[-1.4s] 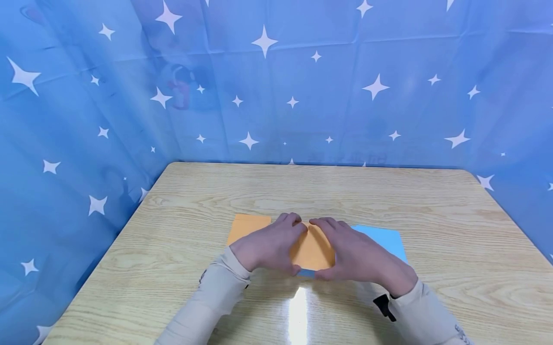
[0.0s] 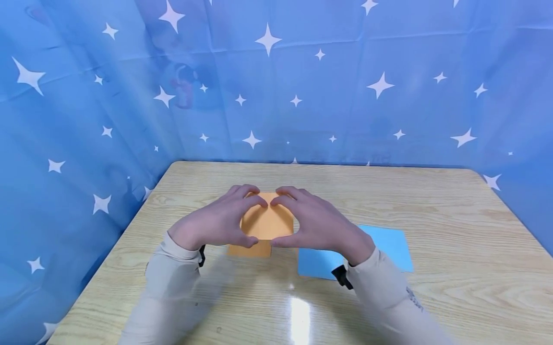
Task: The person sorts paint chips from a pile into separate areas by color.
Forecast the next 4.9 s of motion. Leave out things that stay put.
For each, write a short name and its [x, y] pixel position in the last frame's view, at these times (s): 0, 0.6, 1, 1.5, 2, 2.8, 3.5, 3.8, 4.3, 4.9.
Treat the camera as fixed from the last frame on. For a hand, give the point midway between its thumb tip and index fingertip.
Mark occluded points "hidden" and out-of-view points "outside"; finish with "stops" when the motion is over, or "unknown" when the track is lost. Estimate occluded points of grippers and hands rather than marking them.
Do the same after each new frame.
orange paint chip: [267, 217] [241, 228] [245, 240] [247, 248] stops
blue paint chip: [321, 258] [321, 258] [321, 258] [321, 258] [321, 258] [321, 258] [330, 259] [329, 261] [328, 248] [324, 237]
left hand: [268, 225] [239, 233] [244, 245] [245, 253] [255, 248] [308, 237] [322, 265] [323, 264] [321, 253] [319, 243]
right hand: [278, 224] [248, 233] [253, 246] [257, 255] [260, 248] [329, 235] [333, 260] [332, 261] [335, 253] [332, 244]

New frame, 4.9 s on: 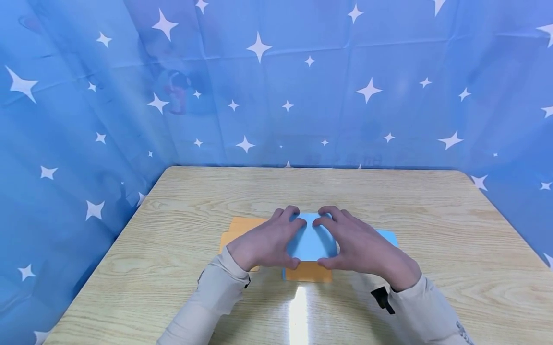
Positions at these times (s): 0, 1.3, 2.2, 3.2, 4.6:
blue paint chip: [312, 237] [386, 229] [381, 252] [376, 251] [376, 251]
left hand: [310, 245] [380, 238] [377, 258] [333, 235] [304, 263]
right hand: [323, 245] [393, 239] [386, 258] [366, 233] [316, 257]

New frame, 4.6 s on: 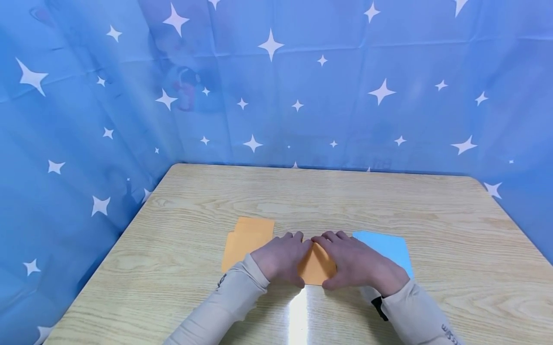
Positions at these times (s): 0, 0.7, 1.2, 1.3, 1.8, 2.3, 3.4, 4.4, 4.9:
orange paint chip: [315, 263] [314, 250] [290, 230] [281, 226] [246, 230] [244, 242] [246, 250] stops
blue paint chip: [309, 265] [309, 265] [309, 265] [309, 265] [309, 265] [309, 265] [309, 265] [309, 265] [323, 263]
left hand: [312, 267] [311, 255] [287, 237] [279, 233] [244, 236] [242, 245] [269, 239] [313, 263] [316, 264]
right hand: [325, 261] [328, 258] [305, 238] [298, 235] [262, 237] [257, 250] [284, 236] [330, 258] [326, 261]

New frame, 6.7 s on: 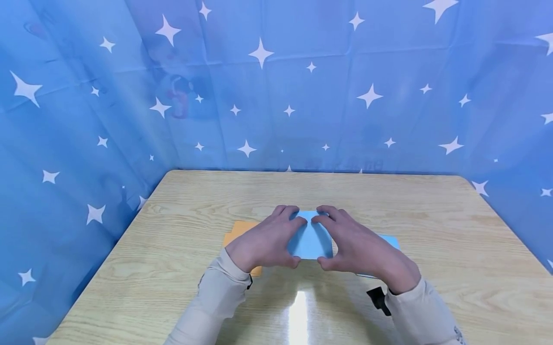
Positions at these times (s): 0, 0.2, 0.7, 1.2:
blue paint chip: [309, 235] [314, 230] [356, 222] [386, 238]
left hand: [311, 243] [315, 238] [352, 231] [381, 245]
right hand: [323, 241] [327, 236] [365, 228] [394, 244]

